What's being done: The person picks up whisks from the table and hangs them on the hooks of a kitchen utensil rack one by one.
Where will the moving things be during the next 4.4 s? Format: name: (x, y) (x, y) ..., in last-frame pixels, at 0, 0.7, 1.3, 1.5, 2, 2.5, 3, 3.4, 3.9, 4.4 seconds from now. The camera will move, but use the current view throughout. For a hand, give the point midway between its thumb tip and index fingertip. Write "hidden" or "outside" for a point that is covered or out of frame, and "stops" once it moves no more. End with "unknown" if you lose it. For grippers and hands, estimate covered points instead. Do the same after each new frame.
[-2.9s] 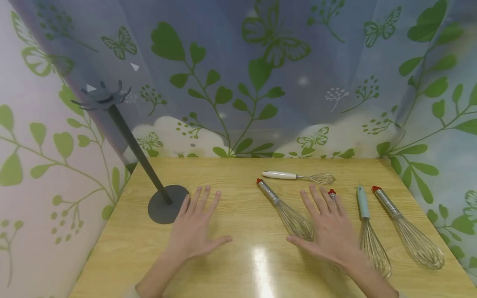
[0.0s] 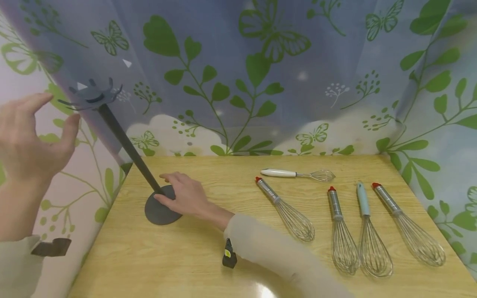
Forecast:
dark gray utensil rack: (133, 154) (133, 153) (134, 154) (134, 154) (138, 155) (146, 156) (155, 157) (163, 157) (173, 156) (182, 158)
left hand: (67, 105) (80, 103) (87, 104) (85, 103) (94, 103) (105, 105) (118, 106) (130, 106) (141, 107) (154, 107)
right hand: (163, 184) (158, 182) (160, 181) (160, 182) (164, 182) (169, 183) (177, 184) (184, 183) (191, 184) (198, 185)

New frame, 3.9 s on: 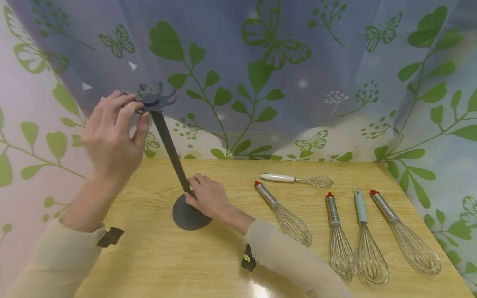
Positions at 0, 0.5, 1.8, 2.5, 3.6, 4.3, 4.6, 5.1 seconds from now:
dark gray utensil rack: (174, 158) (183, 160) (207, 161) (217, 162) (227, 164) stops
left hand: (146, 109) (158, 109) (189, 112) (201, 115) (213, 116) stops
right hand: (190, 186) (198, 187) (215, 189) (223, 192) (232, 195) (243, 186) (249, 181) (254, 178)

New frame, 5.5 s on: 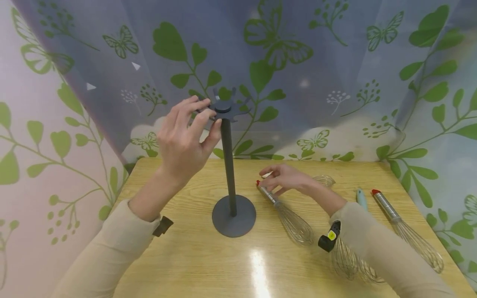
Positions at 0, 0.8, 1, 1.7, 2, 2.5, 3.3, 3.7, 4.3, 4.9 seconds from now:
right hand: (260, 178) (266, 180) (267, 180) (266, 186) (264, 189) (263, 189) (267, 188) (269, 186) (270, 179) (270, 175)

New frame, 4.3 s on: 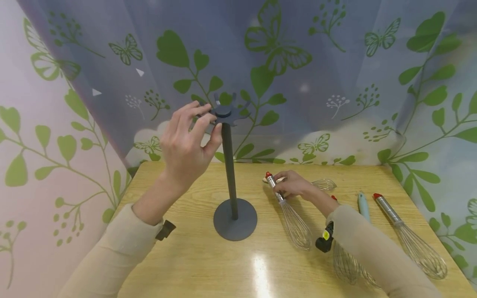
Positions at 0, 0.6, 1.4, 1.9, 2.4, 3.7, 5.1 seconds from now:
steel whisk with red cap: (287, 210) (284, 207) (280, 209) (275, 209) (270, 209) (259, 208) (252, 200)
right hand: (271, 182) (271, 178) (267, 178) (262, 177) (258, 175) (251, 171) (246, 159)

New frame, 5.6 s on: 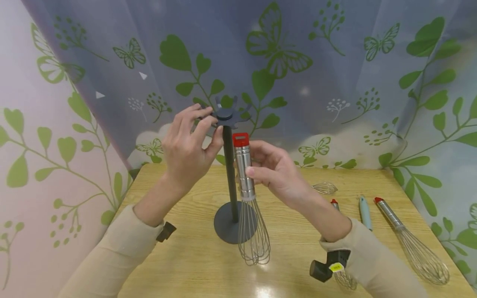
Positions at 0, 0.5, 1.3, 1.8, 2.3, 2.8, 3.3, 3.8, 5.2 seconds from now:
steel whisk with red cap: (249, 199) (248, 195) (246, 190) (244, 187) (242, 182) (241, 176) (239, 172) (237, 169) (234, 168)
right hand: (241, 159) (238, 151) (236, 148) (235, 148) (235, 148) (234, 148) (235, 146) (236, 147) (240, 149)

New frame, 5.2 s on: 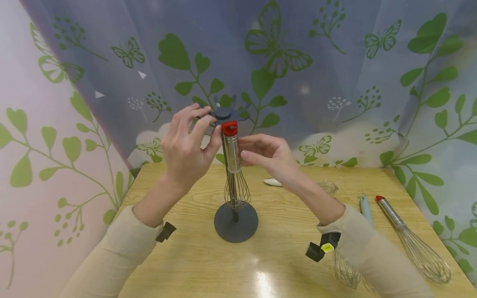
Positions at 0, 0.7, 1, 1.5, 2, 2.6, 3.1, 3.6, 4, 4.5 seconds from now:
right hand: (240, 148) (249, 150) (253, 150) (260, 150) (264, 156) (268, 161) (270, 163) (272, 165) (274, 168) (275, 171)

